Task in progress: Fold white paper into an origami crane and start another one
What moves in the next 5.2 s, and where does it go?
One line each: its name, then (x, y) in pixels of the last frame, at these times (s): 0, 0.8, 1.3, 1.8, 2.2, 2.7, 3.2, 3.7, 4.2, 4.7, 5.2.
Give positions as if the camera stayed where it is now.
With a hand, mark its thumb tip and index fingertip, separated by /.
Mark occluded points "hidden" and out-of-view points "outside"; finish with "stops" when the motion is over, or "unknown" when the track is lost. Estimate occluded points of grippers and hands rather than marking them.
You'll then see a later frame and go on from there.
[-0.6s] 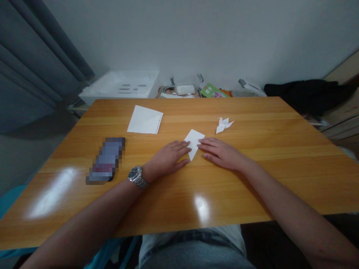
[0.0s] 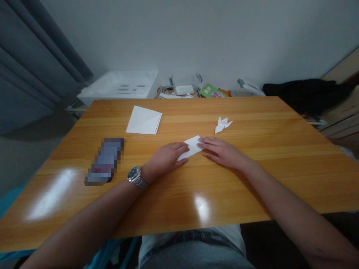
white paper being folded: (191, 146) (193, 149) (194, 148) (198, 150) (198, 152) (194, 150) stops
left hand: (188, 160)/(189, 151) (185, 158)/(189, 154) (188, 156)/(189, 152) (187, 151)/(191, 142) (191, 163)/(194, 155) (188, 158)/(190, 151) (189, 160)/(190, 152) (190, 164)/(194, 156) (191, 167)/(197, 158) stops
right hand: (205, 154)/(196, 147) (205, 154)/(199, 153) (206, 150)/(201, 150) (207, 143)/(204, 141) (204, 148)/(201, 145) (205, 153)/(198, 147) (203, 153)/(200, 154) (206, 152)/(200, 152) (203, 149)/(200, 146) (201, 148)/(201, 146) (200, 146)/(201, 147)

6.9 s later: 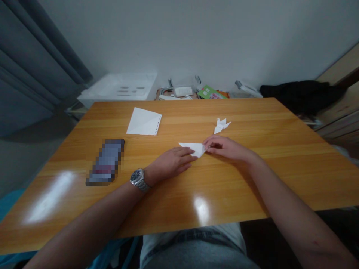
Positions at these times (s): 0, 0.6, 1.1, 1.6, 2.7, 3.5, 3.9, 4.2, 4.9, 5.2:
white paper being folded: (195, 149) (194, 148) (194, 148) (193, 148) (191, 144) (190, 142) (192, 147) (189, 148) stops
left hand: (191, 166)/(197, 159) (190, 165)/(196, 158) (190, 165)/(197, 157) (186, 163)/(197, 157) (186, 161)/(194, 154) (188, 161)/(191, 149) (187, 162)/(190, 153) (189, 161)/(188, 150) (185, 156)/(188, 150) (187, 156)/(189, 150)
right hand: (207, 150)/(205, 151) (199, 145)/(198, 145) (199, 145)/(200, 145) (199, 145)/(199, 145) (205, 146)/(200, 141) (202, 153)/(196, 148) (200, 153)/(194, 148) (198, 153)/(193, 150) stops

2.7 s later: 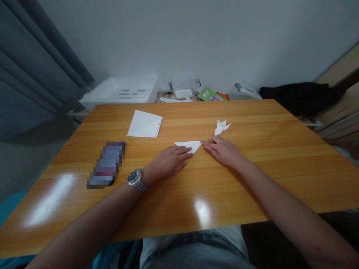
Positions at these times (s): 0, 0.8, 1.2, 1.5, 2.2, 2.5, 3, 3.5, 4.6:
right hand: (206, 148)/(201, 143) (202, 155)/(197, 150) (200, 155)/(194, 150) (199, 155)/(194, 151) (196, 155)/(191, 150) (197, 154)/(193, 152) stops

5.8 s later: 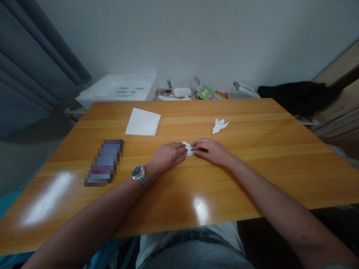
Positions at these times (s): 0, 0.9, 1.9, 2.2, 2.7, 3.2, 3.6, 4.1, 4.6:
white paper being folded: (188, 149) (189, 149) (189, 146) (188, 150) (190, 150) (191, 146) (189, 145) (190, 142) (190, 148)
left hand: (186, 155)/(187, 153) (186, 150)/(185, 150) (185, 149)/(186, 149) (184, 153)/(187, 151) (183, 153)/(184, 152) (187, 158)/(187, 153) (189, 152)/(183, 147) (191, 153)/(186, 142) (193, 157)/(189, 150)
right hand: (194, 153)/(192, 153) (194, 149)/(190, 148) (192, 155)/(190, 153) (193, 154)/(193, 155) (196, 154)/(194, 155) (197, 153)/(194, 154) (193, 152)/(194, 150) (193, 149)/(197, 139) (193, 146)/(193, 140)

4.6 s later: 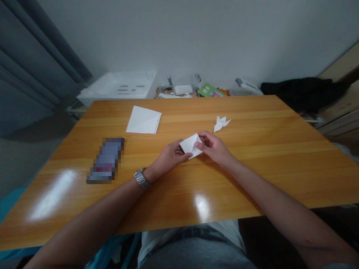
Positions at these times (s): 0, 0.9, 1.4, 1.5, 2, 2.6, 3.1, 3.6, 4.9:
white paper being folded: (191, 146) (193, 140) (189, 144) (192, 150) (192, 153) (190, 157) (186, 154) (188, 158) (197, 153)
left hand: (194, 155)/(190, 148) (184, 140)/(183, 142) (182, 139)/(180, 143) (186, 142)/(183, 147) (188, 145)/(186, 147) (188, 146)/(186, 148) (186, 143)/(183, 146) (189, 146)/(186, 148) (191, 148)/(190, 150)
right hand: (194, 144)/(194, 138) (198, 140)/(202, 144) (195, 146)/(196, 147) (195, 144)/(196, 144) (195, 146)/(197, 149) (193, 148)/(194, 151) (195, 148)/(192, 149) (193, 151)/(190, 152) (198, 141)/(198, 143)

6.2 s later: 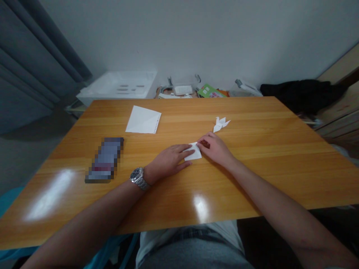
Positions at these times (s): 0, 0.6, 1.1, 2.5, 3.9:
left hand: (191, 163)/(195, 152) (193, 167)/(197, 153) (192, 162)/(195, 150) (189, 156)/(190, 151) (190, 167)/(196, 159)
right hand: (198, 144)/(198, 144) (198, 147)/(193, 142) (197, 150)/(192, 143) (197, 153)/(193, 152) (197, 145)/(198, 146)

